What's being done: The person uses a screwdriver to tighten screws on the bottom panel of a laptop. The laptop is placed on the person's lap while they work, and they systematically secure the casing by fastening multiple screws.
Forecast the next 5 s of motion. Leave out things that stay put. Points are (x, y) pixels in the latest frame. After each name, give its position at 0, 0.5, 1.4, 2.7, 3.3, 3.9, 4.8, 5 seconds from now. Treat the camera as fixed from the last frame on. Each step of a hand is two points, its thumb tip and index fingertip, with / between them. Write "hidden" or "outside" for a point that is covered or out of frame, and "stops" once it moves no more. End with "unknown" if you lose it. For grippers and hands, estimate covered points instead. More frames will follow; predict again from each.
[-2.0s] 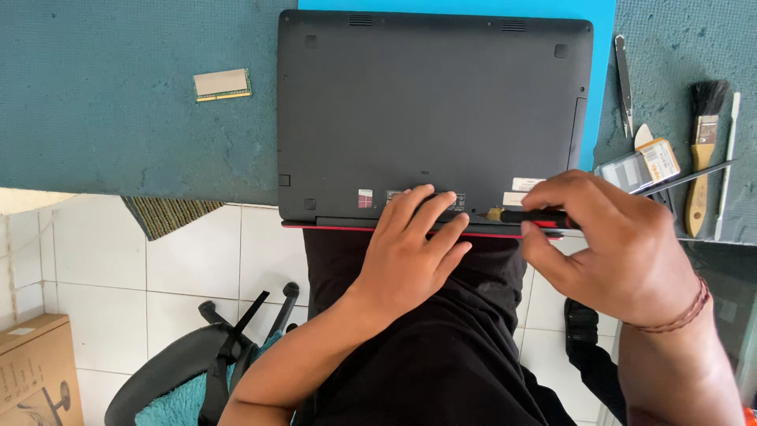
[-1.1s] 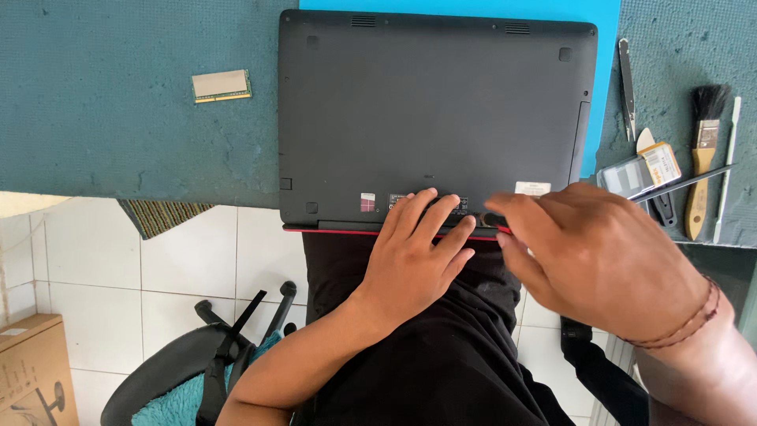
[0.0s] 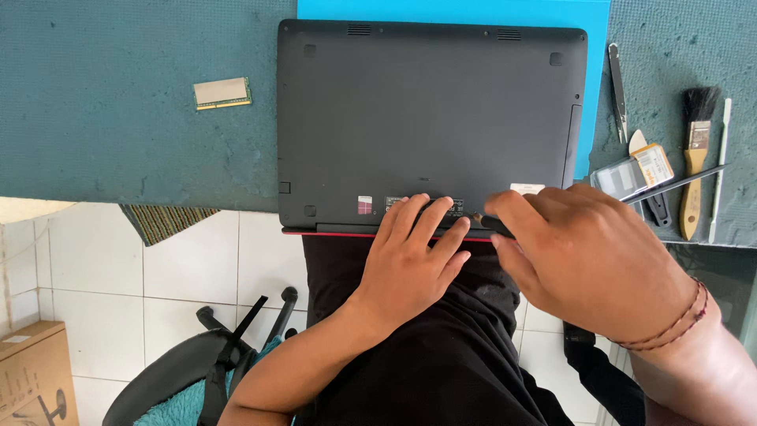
black and red screwdriver: (502, 224) (496, 224) (511, 223) (513, 269) (523, 253) (545, 255) (636, 239) (643, 239)
left hand: (466, 245)/(462, 222) (466, 247)/(462, 222) (466, 247)/(463, 221) (470, 286)/(459, 283) (455, 260)/(444, 258) (481, 263)/(470, 258) (545, 260)/(561, 232) (547, 260)/(561, 232)
right hand: (503, 237)/(504, 213) (490, 225)/(531, 233) (495, 233)/(536, 209) (523, 268)/(518, 263) (547, 248)/(539, 243) (553, 259)/(550, 244) (636, 237)/(650, 224) (637, 235)/(642, 222)

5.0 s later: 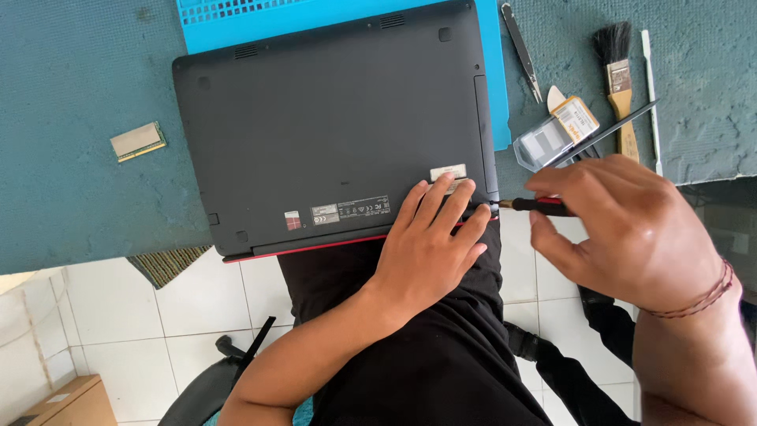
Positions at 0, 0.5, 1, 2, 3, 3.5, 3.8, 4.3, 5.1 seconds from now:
black and red screwdriver: (544, 206) (530, 209) (533, 207) (529, 209) (528, 211) (535, 206) stops
right hand: (539, 203)/(539, 188) (491, 205)/(551, 225) (505, 212)/(573, 212) (510, 212)/(564, 214) (517, 216)/(556, 216) (531, 222)/(546, 188) (528, 222)/(548, 187) (520, 214)/(565, 215) (526, 220)/(562, 201)

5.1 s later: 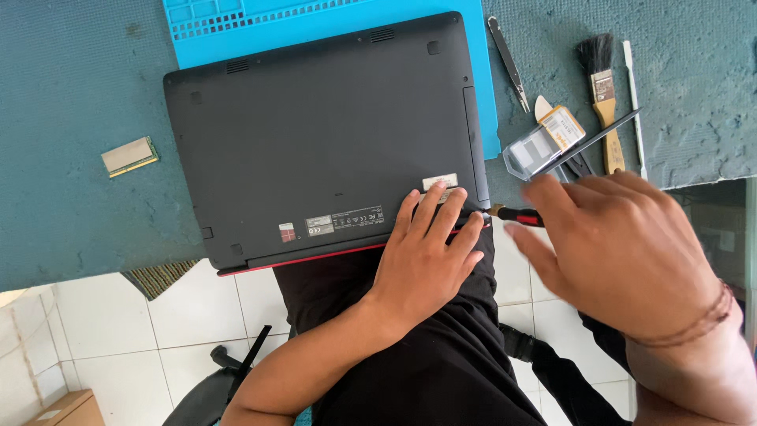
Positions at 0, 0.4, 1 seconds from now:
right hand: (516, 228)/(551, 209) (511, 224)/(559, 220) (510, 217)/(568, 215)

